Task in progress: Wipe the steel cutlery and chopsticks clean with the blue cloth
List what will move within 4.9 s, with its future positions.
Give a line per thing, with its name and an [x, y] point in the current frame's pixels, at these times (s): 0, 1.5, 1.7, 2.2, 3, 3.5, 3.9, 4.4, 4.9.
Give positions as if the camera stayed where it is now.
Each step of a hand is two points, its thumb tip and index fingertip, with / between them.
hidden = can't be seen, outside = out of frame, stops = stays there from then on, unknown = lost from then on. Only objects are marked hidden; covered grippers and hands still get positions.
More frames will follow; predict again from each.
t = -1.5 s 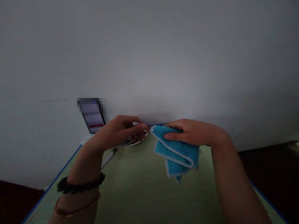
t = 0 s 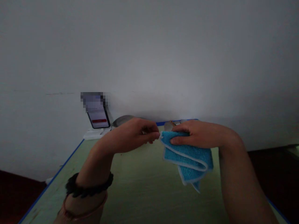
left hand: [162, 135]/[157, 142] [155, 136]/[152, 142] [158, 140]/[156, 147] [156, 137]/[152, 144] [156, 139]/[154, 145] [157, 140]/[154, 144] stops

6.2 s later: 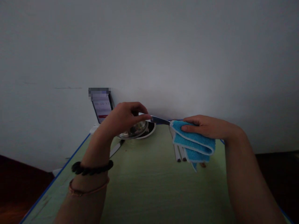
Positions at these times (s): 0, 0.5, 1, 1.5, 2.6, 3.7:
blue cloth with white trim: [193, 142] [186, 136] [181, 114] [177, 133] [187, 145] [189, 155]
steel table knife: [167, 123] [161, 111] [160, 119] [161, 112] [168, 117] [164, 127]
left hand: [151, 117]/[147, 116] [149, 99]/[145, 91] [152, 104]/[156, 104] [153, 100]/[157, 101] [162, 105]/[163, 104] [160, 128]/[163, 133]
right hand: [181, 128]/[178, 132] [178, 118]/[179, 128] [188, 101]/[181, 108] [172, 129]/[164, 108] [176, 130]/[176, 133] [174, 139]/[175, 141]

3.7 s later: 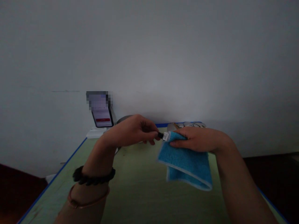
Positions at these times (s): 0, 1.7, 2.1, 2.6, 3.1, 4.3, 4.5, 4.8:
blue cloth with white trim: [185, 162] [152, 154] [153, 162] [181, 146] [168, 156] [186, 147] [173, 158] [156, 173]
steel table knife: [162, 135] hidden [157, 159] [165, 162] [164, 168] [171, 162] [164, 172] [165, 163]
left hand: [158, 136]/[161, 141] [148, 170]/[145, 184] [143, 182]/[135, 192] [146, 179]/[135, 192] [155, 180]/[145, 198] [152, 179]/[157, 184] [153, 183]/[154, 193] [153, 189]/[151, 195]
right hand: [171, 146]/[172, 147] [161, 150]/[155, 148] [164, 151]/[158, 150] [189, 140]/[185, 139] [178, 148]/[174, 147] [194, 142]/[191, 141] [183, 149]/[180, 148] [167, 160]/[165, 156]

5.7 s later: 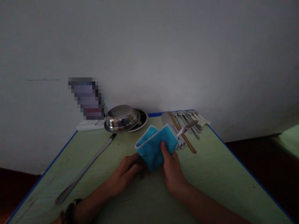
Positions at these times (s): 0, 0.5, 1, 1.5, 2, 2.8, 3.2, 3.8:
blue cloth with white trim: [156, 147] [150, 150] [156, 146] [155, 145] [168, 139] [162, 143] [185, 131] [180, 133]
steel table knife: [169, 143] [166, 141] [169, 144] [171, 142] [161, 154] [156, 157] [170, 147] [166, 151]
left hand: [144, 166]/[147, 173] [147, 162]/[143, 177] [149, 164]/[145, 179] [146, 162]/[143, 173] [150, 168]/[148, 181] [150, 165]/[144, 179] [149, 166]/[142, 179] [150, 171]/[139, 186]
right hand: [164, 143]/[159, 143] [148, 154]/[149, 151] [158, 147]/[158, 145] [154, 151]/[154, 145] [172, 133]/[168, 134] [166, 141]/[163, 139] [187, 127]/[183, 126] [182, 130]/[178, 129]

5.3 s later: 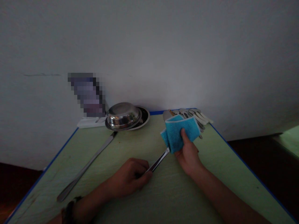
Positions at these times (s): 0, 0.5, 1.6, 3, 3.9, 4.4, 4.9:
blue cloth with white trim: [180, 133] [180, 133] [179, 133] [178, 134] [178, 134] [188, 130] [170, 139]
steel table knife: [167, 151] [167, 151] [167, 151] [166, 152] [166, 152] [172, 148] [161, 151]
left hand: [153, 173]/[140, 189] [153, 173]/[142, 189] [153, 173]/[140, 188] [153, 173]/[141, 189] [153, 173]/[140, 188] [153, 171]/[143, 186] [152, 163]/[146, 177]
right hand: [181, 129]/[178, 128] [181, 129]/[178, 129] [181, 129]/[177, 129] [180, 130]/[176, 130] [180, 129]/[177, 129] [189, 126]/[185, 126] [173, 136]/[171, 133]

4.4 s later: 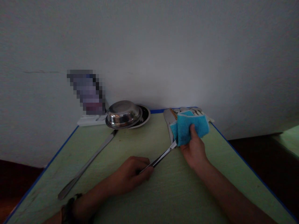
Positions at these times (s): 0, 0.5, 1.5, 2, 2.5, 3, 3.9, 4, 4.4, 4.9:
blue cloth with white trim: [189, 128] [171, 138] [198, 122] [176, 133] [159, 144] [157, 144] [156, 147] [158, 144] [156, 145] [176, 132]
steel table knife: [173, 146] [162, 150] [179, 139] [165, 147] [170, 137] [173, 137] [172, 139] [177, 139] [174, 139] [167, 152]
left hand: [154, 169]/[144, 184] [152, 161]/[147, 175] [150, 160]/[149, 173] [150, 160]/[149, 173] [151, 165]/[147, 175] [151, 158]/[146, 172] [151, 162]/[144, 172] [150, 159]/[145, 170] [150, 157]/[142, 171] [154, 169]/[140, 179]
right hand: [190, 125]/[186, 124] [174, 134]/[172, 131] [198, 119]/[195, 119] [176, 131]/[175, 129] [159, 144]/[160, 141] [160, 145]/[159, 143] [164, 143]/[161, 137] [161, 146]/[159, 142] [160, 148]/[156, 143] [188, 125]/[181, 124]

